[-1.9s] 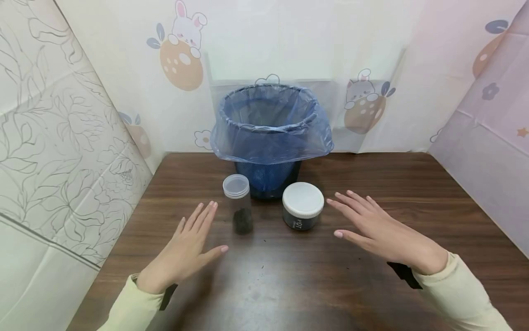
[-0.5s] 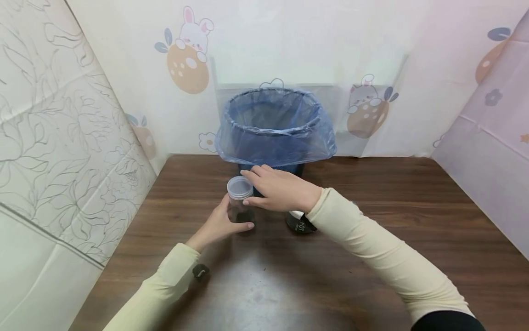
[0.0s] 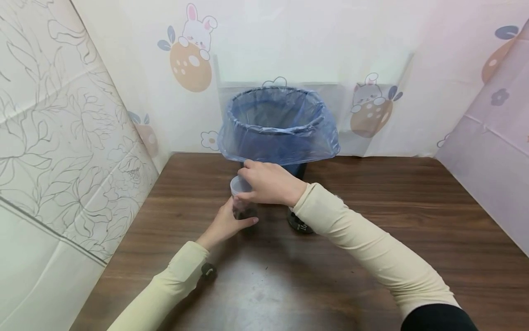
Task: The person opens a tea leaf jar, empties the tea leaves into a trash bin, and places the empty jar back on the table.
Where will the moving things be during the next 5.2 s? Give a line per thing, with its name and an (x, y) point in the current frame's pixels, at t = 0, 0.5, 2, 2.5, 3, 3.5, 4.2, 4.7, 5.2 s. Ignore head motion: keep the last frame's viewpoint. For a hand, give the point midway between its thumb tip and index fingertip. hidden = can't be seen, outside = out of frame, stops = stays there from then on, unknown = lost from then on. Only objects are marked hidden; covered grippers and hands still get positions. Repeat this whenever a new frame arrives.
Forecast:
clear plastic tea jar: (245, 207) (248, 207) (286, 219) (283, 219) stops
translucent round jar lid: (241, 186) (247, 185) (313, 215) (310, 216) (311, 218) (311, 219) (308, 222) stops
left hand: (260, 206) (262, 208) (287, 224) (284, 224) (284, 225) (284, 225) (279, 224) stops
right hand: (247, 191) (251, 187) (320, 216) (318, 219) (318, 220) (320, 221) (311, 224) (311, 224) (315, 228)

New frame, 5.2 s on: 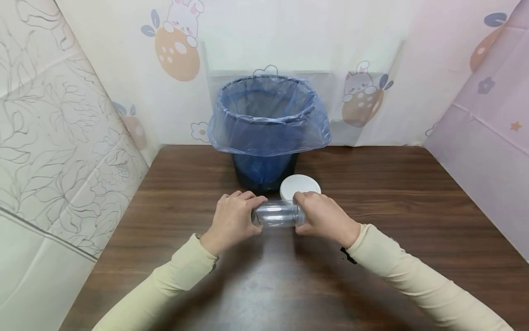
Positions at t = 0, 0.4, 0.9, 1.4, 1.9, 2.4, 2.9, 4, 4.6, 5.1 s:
translucent round jar lid: (300, 214) (294, 200) (296, 201) (297, 203) (300, 207) (300, 207) (299, 210) (296, 213) (298, 211) (312, 203)
left hand: (270, 212) (273, 216) (271, 214) (269, 215) (271, 216) (272, 217) (271, 219) (269, 221) (267, 221) (264, 222)
right hand: (307, 218) (303, 188) (302, 194) (303, 205) (303, 202) (302, 202) (302, 207) (301, 206) (300, 213) (314, 204)

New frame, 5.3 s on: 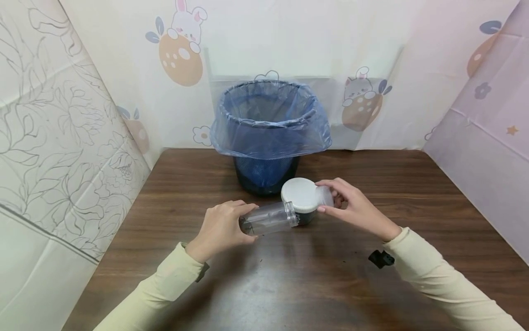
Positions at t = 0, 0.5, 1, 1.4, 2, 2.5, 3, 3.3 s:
clear plastic tea jar: (268, 219) (266, 220) (263, 220) (263, 219) (258, 210) (251, 186) (247, 142) (247, 112)
translucent round jar lid: (325, 198) (356, 196) (356, 205) (355, 208) (356, 209) stops
left hand: (265, 224) (264, 225) (261, 225) (260, 223) (256, 215) (248, 195) (246, 154) (243, 124)
right hand: (327, 198) (358, 197) (361, 208) (358, 211) (359, 198) (355, 144) (341, 107) (335, 89)

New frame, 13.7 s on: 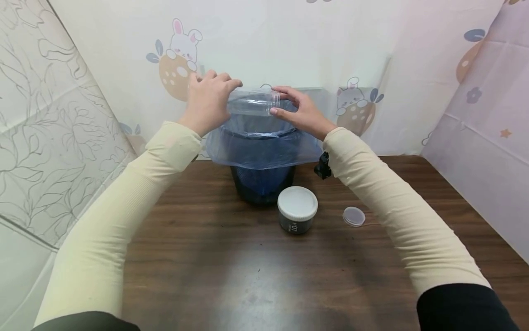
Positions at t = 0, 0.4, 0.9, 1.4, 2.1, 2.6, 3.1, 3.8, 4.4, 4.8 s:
clear plastic tea jar: (248, 102) (250, 97) (251, 102) (243, 118) (237, 159) (238, 179) (240, 191) (240, 203) stops
left hand: (240, 93) (242, 95) (248, 112) (248, 139) (251, 167) (251, 182) (252, 197) (252, 209) (253, 206) (249, 215)
right hand: (280, 98) (282, 88) (281, 76) (258, 90) (242, 126) (239, 152) (239, 168) (240, 182) (239, 184) (252, 183)

